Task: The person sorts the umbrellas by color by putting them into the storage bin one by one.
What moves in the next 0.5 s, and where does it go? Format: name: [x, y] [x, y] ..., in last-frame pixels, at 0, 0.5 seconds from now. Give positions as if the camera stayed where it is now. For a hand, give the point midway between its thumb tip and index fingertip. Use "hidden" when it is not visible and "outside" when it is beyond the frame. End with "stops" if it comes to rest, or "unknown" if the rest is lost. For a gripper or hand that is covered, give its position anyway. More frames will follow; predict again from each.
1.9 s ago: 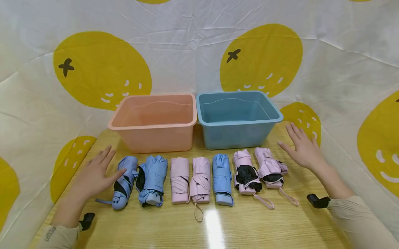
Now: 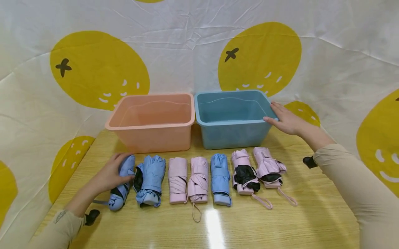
periwinkle blue folded umbrella: [123, 183] [121, 163]
left hand: [131, 166] [124, 145]

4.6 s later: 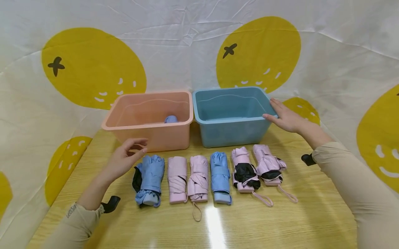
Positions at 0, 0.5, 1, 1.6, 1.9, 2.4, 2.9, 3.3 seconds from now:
bulky blue folded umbrella: [151, 181] [152, 180] [152, 180] [151, 180] [151, 175] [148, 159] [142, 133] [142, 108]
left hand: [145, 146] [156, 161] [160, 163] [157, 162] [154, 158] [145, 144] [132, 114] [132, 89]

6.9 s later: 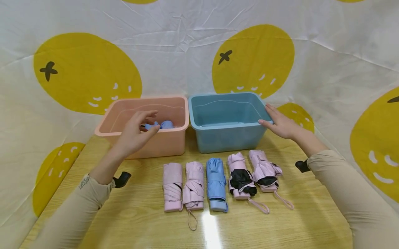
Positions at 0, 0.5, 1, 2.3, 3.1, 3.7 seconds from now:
pink folded umbrella: [173, 187] [173, 187] [173, 187] [172, 186] [166, 168] [178, 132]
left hand: [157, 120] [168, 155] [176, 172] [174, 171] [165, 154] [175, 120]

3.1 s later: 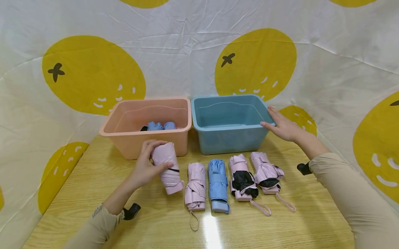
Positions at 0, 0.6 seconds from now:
pink folded umbrella: [168, 168] [181, 133]
left hand: [168, 155] [178, 121]

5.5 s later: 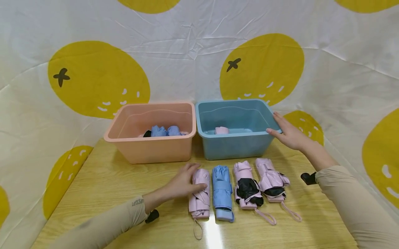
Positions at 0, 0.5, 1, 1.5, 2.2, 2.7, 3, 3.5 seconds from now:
pink folded umbrella with wrist loop: [199, 194] [200, 193] [200, 193] [201, 189] [204, 165] [209, 132] [214, 110] [229, 108]
left hand: [203, 175] [205, 179] [204, 179] [203, 175] [201, 150] [203, 118] [207, 98] [227, 98]

